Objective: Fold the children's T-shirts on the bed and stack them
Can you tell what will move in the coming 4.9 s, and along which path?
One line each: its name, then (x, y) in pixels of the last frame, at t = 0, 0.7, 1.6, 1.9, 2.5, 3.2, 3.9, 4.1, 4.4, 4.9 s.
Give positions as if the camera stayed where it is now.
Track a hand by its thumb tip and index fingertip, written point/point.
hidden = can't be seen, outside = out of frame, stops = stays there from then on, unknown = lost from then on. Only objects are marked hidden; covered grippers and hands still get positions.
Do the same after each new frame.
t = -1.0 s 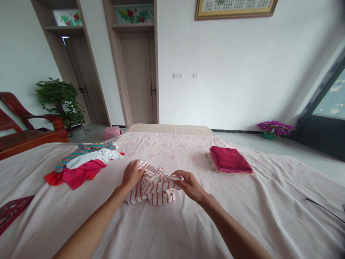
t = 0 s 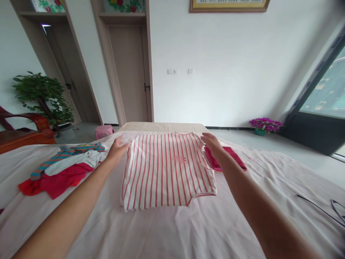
red and white striped T-shirt: (166, 170) (167, 177) (165, 187) (165, 187) (165, 185) (166, 185) (165, 188) (165, 192) (167, 182) (166, 180)
right hand: (200, 138)/(200, 136) (209, 186)/(203, 175) (178, 164)/(180, 157) (179, 161)/(182, 154) (181, 166)/(184, 159) (198, 190)/(198, 178) (216, 207)/(210, 210) (222, 212)/(214, 216) (209, 178)/(200, 173) (203, 175)/(199, 170)

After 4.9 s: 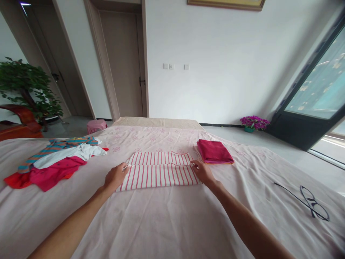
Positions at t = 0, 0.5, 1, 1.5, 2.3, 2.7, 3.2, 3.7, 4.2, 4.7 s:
left hand: (129, 167)/(127, 170) (125, 172)/(124, 166) (127, 177)/(132, 170) (150, 189)/(152, 175) (137, 155)/(137, 148) (135, 159)/(137, 158) (132, 165)/(134, 165) (143, 168)/(147, 168) (134, 177)/(134, 173) (130, 174)/(129, 170)
right hand: (194, 166)/(191, 162) (194, 168)/(193, 166) (194, 171)/(192, 167) (175, 185)/(171, 172) (177, 152)/(173, 150) (179, 159)/(176, 159) (191, 159)/(188, 161) (175, 167)/(169, 165) (188, 171)/(189, 171) (193, 173)/(190, 172)

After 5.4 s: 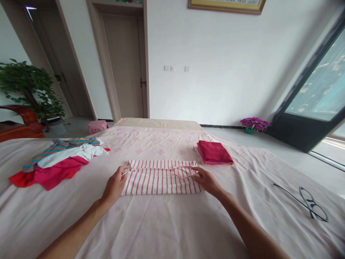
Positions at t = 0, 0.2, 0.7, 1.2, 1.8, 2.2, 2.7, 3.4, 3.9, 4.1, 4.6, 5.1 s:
red and white striped T-shirt: (161, 178) (160, 177) (158, 178) (157, 179) (159, 177) (158, 178) (160, 179) (160, 178) (156, 179) (157, 179) (162, 178) (178, 179)
left hand: (126, 174)/(128, 169) (126, 176)/(128, 170) (134, 169)/(138, 166) (134, 176)/(133, 174) (143, 180)/(148, 173) (137, 173)/(141, 171) (156, 170)/(158, 164) (131, 174)/(132, 167) (130, 174)/(123, 177) (131, 174)/(125, 176) (143, 165)/(142, 163) (173, 174)/(170, 165)
right hand: (195, 177)/(192, 170) (196, 177)/(194, 171) (179, 169)/(177, 169) (177, 172)/(177, 172) (172, 178)/(171, 168) (172, 173)/(170, 171) (163, 171)/(164, 162) (186, 169)/(187, 162) (163, 180)/(163, 169) (162, 178)/(161, 168) (157, 173)/(155, 166) (167, 166)/(167, 163)

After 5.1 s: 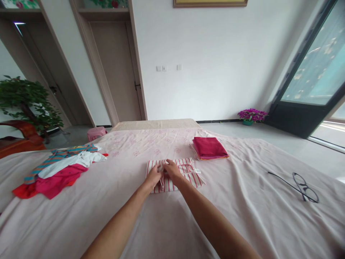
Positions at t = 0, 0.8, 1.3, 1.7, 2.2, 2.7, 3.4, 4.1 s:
red and white striped T-shirt: (174, 176) (174, 175) (170, 176) (154, 181) (167, 183) (172, 177) (171, 179) (170, 181)
left hand: (169, 171)/(166, 163) (163, 180)/(165, 171) (155, 173)/(153, 172) (139, 174)/(140, 169) (167, 168)/(164, 159) (175, 178)/(172, 168) (187, 213)/(187, 189) (138, 185)/(141, 179)
right hand: (162, 165)/(163, 161) (162, 168)/(163, 160) (168, 171)/(166, 164) (154, 180)/(152, 175) (169, 156)/(161, 163) (179, 171)/(177, 164) (170, 169)/(168, 162) (174, 174)/(177, 171)

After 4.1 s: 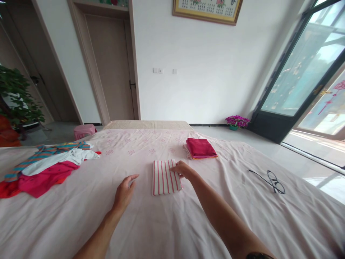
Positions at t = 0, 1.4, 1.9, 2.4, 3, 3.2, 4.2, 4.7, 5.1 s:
red and white striped T-shirt: (167, 177) hidden (203, 144) stops
left hand: (134, 181)/(138, 176) (138, 183)/(141, 180) (138, 183)/(141, 180) (138, 183)/(142, 180) (136, 184)/(142, 180) (135, 184)/(141, 180) (21, 169)/(13, 172) (30, 167)/(27, 171) unknown

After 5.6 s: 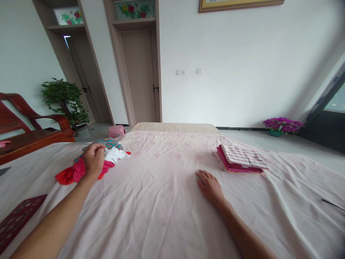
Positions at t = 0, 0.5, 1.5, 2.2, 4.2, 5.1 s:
teal and orange striped T-shirt: (107, 145) (123, 170) (156, 184) (186, 176) (176, 172) (175, 166)
left hand: (102, 149)/(104, 147) (147, 180)/(150, 173) (144, 183)/(140, 181) (155, 168)/(155, 166) (146, 148)/(145, 145) (136, 183)/(145, 173)
right hand: (200, 180)/(197, 174) (200, 180)/(197, 174) (181, 200)/(175, 194) (216, 168)/(215, 164) (220, 140)/(221, 139) (227, 176)/(226, 176)

